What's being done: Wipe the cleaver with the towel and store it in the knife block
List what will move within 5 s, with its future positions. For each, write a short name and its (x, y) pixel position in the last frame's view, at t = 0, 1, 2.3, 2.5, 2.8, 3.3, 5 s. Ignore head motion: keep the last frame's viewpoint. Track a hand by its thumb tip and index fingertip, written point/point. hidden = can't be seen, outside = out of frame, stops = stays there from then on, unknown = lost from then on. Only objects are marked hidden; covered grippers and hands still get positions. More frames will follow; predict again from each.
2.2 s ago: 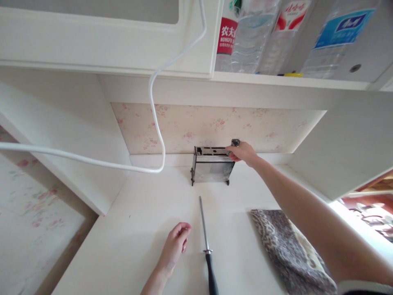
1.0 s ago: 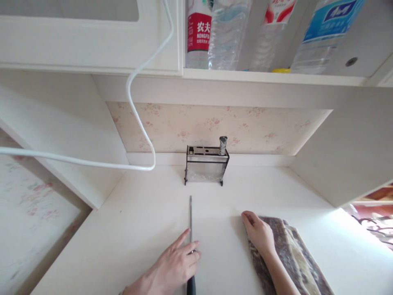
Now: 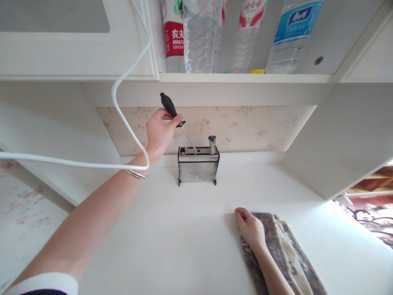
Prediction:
black-handled honing steel: (181, 125) (189, 124) (198, 142) (198, 143) (250, 144) stops
metal knife block with black frame: (198, 166) (198, 166) (198, 166) (198, 166) (198, 166) (198, 166) (245, 164)
left hand: (182, 115)/(177, 117) (191, 115)/(184, 117) (202, 146)/(198, 147) (202, 148)/(198, 147) (192, 145)/(190, 144) (173, 165)/(173, 162) (229, 163)/(229, 161)
right hand: (238, 212)/(236, 212) (239, 211)/(236, 212) (239, 210)/(236, 211) (239, 210)/(236, 211) (239, 211)/(236, 212) (224, 195)/(223, 192) (272, 149)/(262, 154)

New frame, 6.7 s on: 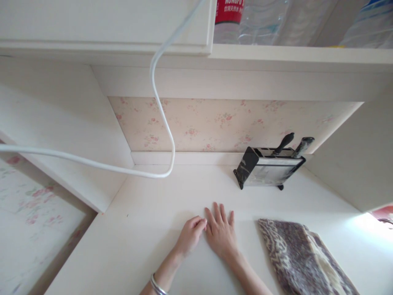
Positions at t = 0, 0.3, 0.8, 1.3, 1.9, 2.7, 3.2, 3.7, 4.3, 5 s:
left hand: (206, 220)/(204, 230) (206, 219)/(203, 230) (208, 221)/(206, 234) (215, 229)/(210, 243) (218, 238)/(215, 252) (219, 239)/(217, 251) (217, 236)/(214, 248) stops
right hand: (207, 223)/(206, 210) (206, 223)/(206, 209) (207, 227)/(207, 209) (209, 233)/(209, 213) (210, 235)/(210, 214) (214, 238)/(208, 220) (215, 231)/(209, 232) (216, 223)/(212, 226) (215, 224)/(210, 226) (215, 226)/(210, 229)

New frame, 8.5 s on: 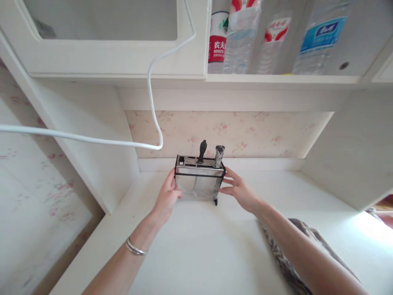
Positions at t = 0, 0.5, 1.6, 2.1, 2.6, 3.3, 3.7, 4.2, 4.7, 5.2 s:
steel cleaver with mottled handle: (219, 159) (219, 159) (219, 159) (219, 159) (219, 159) (219, 159) (216, 156) (221, 130) (200, 175) (146, 241)
black-handled honing steel: (201, 156) (201, 156) (200, 155) (195, 126) (142, 156) (101, 265) (96, 266) (94, 263) stops
right hand: (223, 190)/(219, 167) (223, 192)/(223, 173) (220, 227)/(213, 226) (219, 226)/(213, 225) (219, 227)/(213, 226) (214, 190)/(216, 185) (206, 164)/(214, 169) (219, 117)/(227, 121) (199, 192)/(197, 176) (153, 271)/(142, 268)

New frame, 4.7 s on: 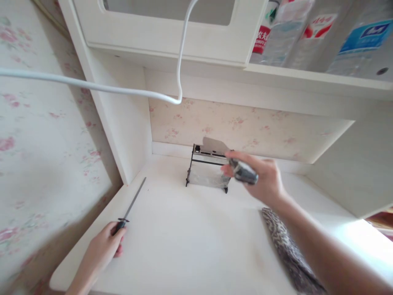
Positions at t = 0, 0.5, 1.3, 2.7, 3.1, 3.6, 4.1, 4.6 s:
steel cleaver with mottled handle: (225, 156) (165, 208) (158, 218) stops
metal knife block with black frame: (209, 169) (209, 169) (209, 169) (195, 156) (174, 151) stops
brown patterned towel: (294, 254) (294, 254) (294, 254) (294, 254) (294, 254) (294, 254) (306, 251) (221, 232)
right hand: (227, 167)/(225, 154) (174, 229)/(165, 226) (166, 248)/(159, 243) (213, 155)/(211, 151) (186, 153)/(189, 145) (208, 174)/(207, 170) (271, 225)/(278, 226) (206, 208)/(209, 211)

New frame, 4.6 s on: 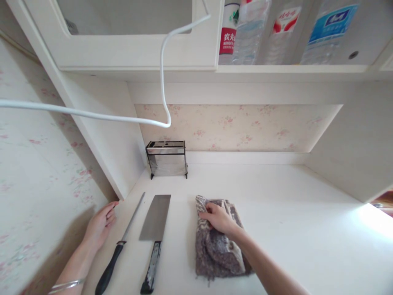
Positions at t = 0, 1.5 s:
brown patterned towel: (220, 238) (189, 230)
right hand: (203, 214)/(206, 217) (233, 232)/(230, 233)

